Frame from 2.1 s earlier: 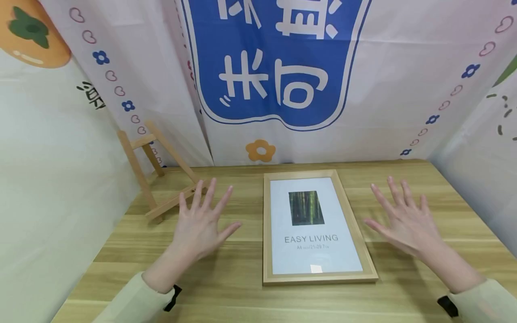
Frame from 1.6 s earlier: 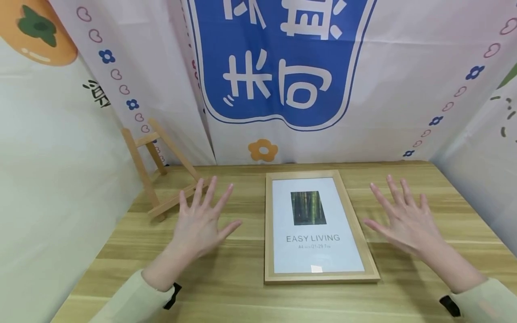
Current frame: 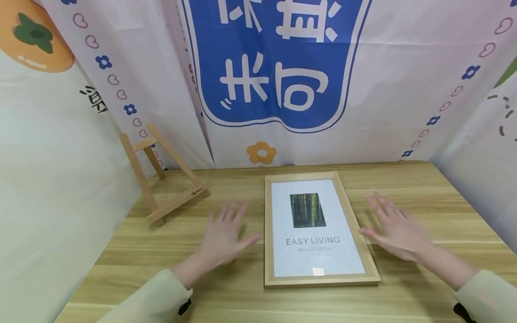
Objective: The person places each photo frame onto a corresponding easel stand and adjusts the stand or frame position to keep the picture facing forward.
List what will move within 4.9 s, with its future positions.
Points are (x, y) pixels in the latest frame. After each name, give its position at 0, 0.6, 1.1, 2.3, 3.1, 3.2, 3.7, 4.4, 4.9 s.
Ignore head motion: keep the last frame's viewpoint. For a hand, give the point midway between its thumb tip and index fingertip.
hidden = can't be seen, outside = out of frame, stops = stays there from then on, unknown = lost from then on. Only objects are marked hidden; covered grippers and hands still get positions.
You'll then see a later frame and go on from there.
wooden photo frame with forest picture: (312, 226) (312, 226) (312, 227) (307, 216) (274, 186) (268, 184) (235, 181) (192, 165) (172, 161)
left hand: (247, 216) (258, 218) (263, 226) (257, 221) (221, 205) (215, 205) (186, 209) (147, 202) (129, 198)
right hand: (357, 210) (350, 216) (345, 222) (342, 213) (313, 177) (307, 174) (278, 173) (241, 158) (223, 152)

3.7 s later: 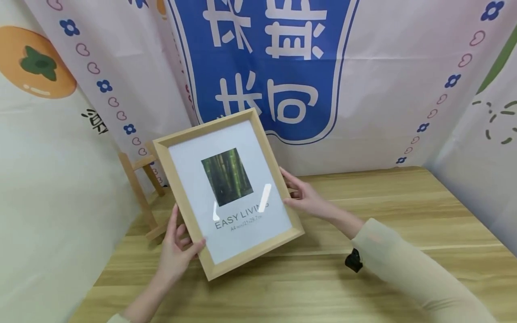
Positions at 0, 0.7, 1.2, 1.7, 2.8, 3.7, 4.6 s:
wooden photo frame with forest picture: (232, 193) (189, 179) (169, 175) (152, 171) (133, 169) stops
left hand: (184, 222) (146, 217) (127, 214) (108, 212) (90, 211) (92, 213) (93, 208)
right hand: (274, 184) (237, 170) (220, 165) (205, 160) (187, 158) (186, 162) (187, 163)

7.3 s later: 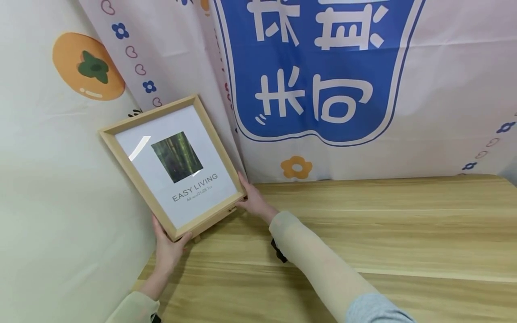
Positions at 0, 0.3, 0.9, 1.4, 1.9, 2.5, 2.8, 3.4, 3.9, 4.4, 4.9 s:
wooden photo frame with forest picture: (182, 169) (188, 170) (205, 171) (227, 170) (254, 165) (287, 160) (299, 160) (322, 158) (333, 158) (336, 157) (337, 157)
small wooden easel stand: (191, 193) (197, 193) (216, 195) (236, 194) (262, 192) (292, 188) (303, 187) (326, 185) (335, 185) stops
left hand: (165, 222) (171, 224) (190, 229) (210, 227) (231, 221) (256, 215) (263, 212) (279, 208) (286, 207) stops

